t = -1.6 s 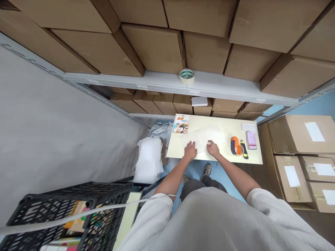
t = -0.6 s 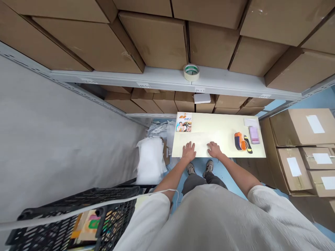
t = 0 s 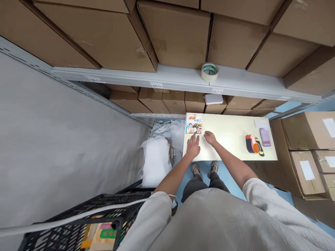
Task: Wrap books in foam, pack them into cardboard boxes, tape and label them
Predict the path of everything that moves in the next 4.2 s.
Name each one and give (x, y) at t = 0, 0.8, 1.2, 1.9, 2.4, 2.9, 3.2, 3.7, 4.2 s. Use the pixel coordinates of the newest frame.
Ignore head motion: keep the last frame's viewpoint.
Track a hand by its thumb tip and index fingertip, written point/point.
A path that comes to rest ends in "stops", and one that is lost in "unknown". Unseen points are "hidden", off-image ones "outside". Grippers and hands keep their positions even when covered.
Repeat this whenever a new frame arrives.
small book with colorful cover: (194, 124) (192, 123) (198, 121) (217, 137) (220, 141) (219, 141) (215, 140) stops
left hand: (198, 147)/(198, 135) (199, 149)/(199, 135) (197, 147)/(198, 136) (203, 150)/(205, 140) (212, 152)/(214, 143) (212, 152)/(214, 143) (211, 151)/(213, 143) (210, 153)/(214, 143) (209, 154)/(214, 144)
right hand: (204, 135)/(203, 131) (198, 129)/(199, 128) (205, 127)/(203, 126) (224, 143)/(222, 142) (227, 147)/(224, 145) (227, 147)/(225, 144) (223, 147)/(221, 144) (228, 145)/(231, 142) (220, 144)/(220, 141)

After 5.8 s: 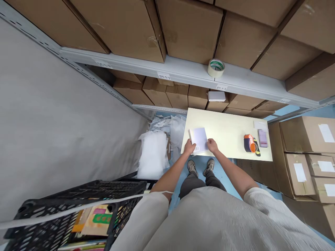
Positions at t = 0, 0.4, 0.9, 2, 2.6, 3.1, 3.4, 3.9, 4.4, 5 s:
small book with colorful cover: (199, 139) (200, 141) (206, 134) (210, 134) stops
translucent white foam sheet: (198, 142) (200, 142) (205, 136) (209, 135) stops
black and yellow utility knife: (257, 149) (257, 149) (257, 149) (255, 145) (263, 144) (231, 138) (217, 137) (204, 130) (204, 137) (204, 150)
left hand: (195, 144)/(194, 142) (193, 147)/(191, 142) (200, 140)/(198, 135) (223, 146)/(224, 141) (224, 149)/(225, 144) (210, 147)/(212, 142) (197, 148)/(199, 143) (191, 150)/(193, 143) (189, 150)/(192, 143) (187, 149)/(191, 142)
right hand: (207, 143)/(207, 140) (207, 143)/(208, 143) (211, 138)/(212, 137) (256, 154)/(255, 150) (261, 149)/(262, 144) (232, 144)/(229, 140) (219, 141)/(218, 140) (204, 132)/(205, 132) (203, 139)/(205, 139) (206, 151)/(206, 153)

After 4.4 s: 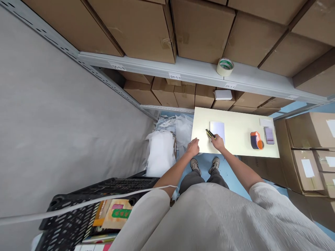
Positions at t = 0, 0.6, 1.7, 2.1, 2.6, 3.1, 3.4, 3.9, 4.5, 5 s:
small book with colorful cover: (217, 132) (217, 132) (217, 132) (217, 132) (217, 132) (216, 132) (216, 132) (213, 131) (203, 121) (202, 119)
translucent white foam sheet: (216, 132) (216, 132) (216, 132) (216, 132) (216, 132) (216, 132) (216, 132) (213, 132) (203, 121) (202, 119)
black and yellow utility knife: (211, 135) (213, 147) (264, 104) (269, 82) (269, 80) (275, 82) stops
left hand: (197, 147)/(200, 140) (195, 147)/(198, 140) (217, 136)/(218, 131) (218, 136)/(218, 133) (218, 135)/(218, 131) (211, 135)/(211, 131) (211, 137)/(211, 132) (208, 136)/(207, 132) (198, 127)/(198, 122) (197, 126)/(197, 121)
right hand: (210, 137)/(212, 137) (214, 148)/(214, 150) (267, 110)/(264, 105) (276, 88)/(273, 83) (273, 89)/(268, 86) (227, 131)/(224, 130) (223, 133)/(221, 131) (218, 133)/(218, 130) (207, 123)/(207, 120) (208, 121)/(208, 119)

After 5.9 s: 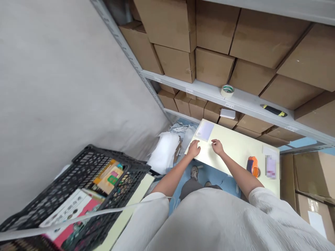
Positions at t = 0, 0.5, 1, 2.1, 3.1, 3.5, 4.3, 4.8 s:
small cardboard box with white labels: hidden outside outside outside outside (14, 240) (200, 143) (222, 143)
left hand: (199, 147)/(200, 141) (182, 172)/(182, 163) (116, 244)/(119, 233) outside outside outside (188, 159)/(188, 155) (207, 149)/(209, 147)
right hand: (213, 143)/(211, 141) (194, 158)/(191, 157) (120, 224)/(115, 226) unknown

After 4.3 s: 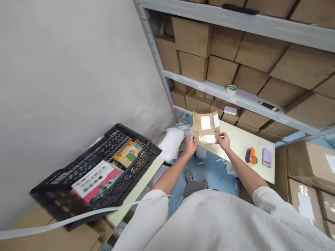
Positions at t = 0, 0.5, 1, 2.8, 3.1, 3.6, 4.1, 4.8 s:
small cardboard box with white labels: (206, 128) (224, 132) (227, 134) (229, 133) (228, 133) (232, 127) stops
left hand: (196, 142)/(196, 138) (211, 138)/(212, 136) (216, 141)/(219, 140) (221, 134)/(220, 130) (219, 133)/(217, 128) (222, 123)/(219, 121) (225, 120)/(223, 119) (223, 124)/(226, 119)
right hand: (220, 138)/(220, 135) (231, 148)/(231, 145) (233, 147)/(232, 145) (236, 140)/(238, 139) (238, 140)/(240, 140) (242, 134)/(245, 133) (245, 131)/(243, 133) (241, 133)/(243, 129)

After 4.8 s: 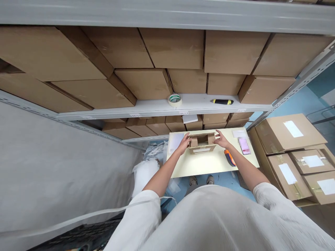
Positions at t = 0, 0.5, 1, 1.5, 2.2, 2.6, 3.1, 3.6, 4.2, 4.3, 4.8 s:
small cardboard box with white labels: (202, 142) (202, 142) (204, 142) (205, 145) (207, 148) (207, 148) (207, 149) (205, 150) stops
orange and blue tape dispenser: (230, 158) (230, 158) (230, 158) (230, 158) (230, 158) (230, 156) (231, 153) (216, 137) (212, 140) stops
left hand: (191, 141)/(191, 132) (194, 144)/(191, 135) (201, 147)/(202, 138) (202, 149)/(203, 140) (203, 152)/(204, 144) (203, 151)/(204, 144) (203, 151)/(204, 144) (203, 150)/(204, 143) (198, 140)/(200, 141) (201, 137)/(202, 141) (203, 140)/(200, 143)
right hand: (213, 141)/(214, 133) (213, 136)/(212, 136) (213, 140)/(212, 135) (215, 143)/(213, 137) (219, 148)/(218, 143) (228, 161)/(231, 159) (233, 157)/(233, 156) (223, 137)/(222, 138) (217, 138)/(220, 141) (216, 138)/(218, 142) (215, 147)/(215, 141)

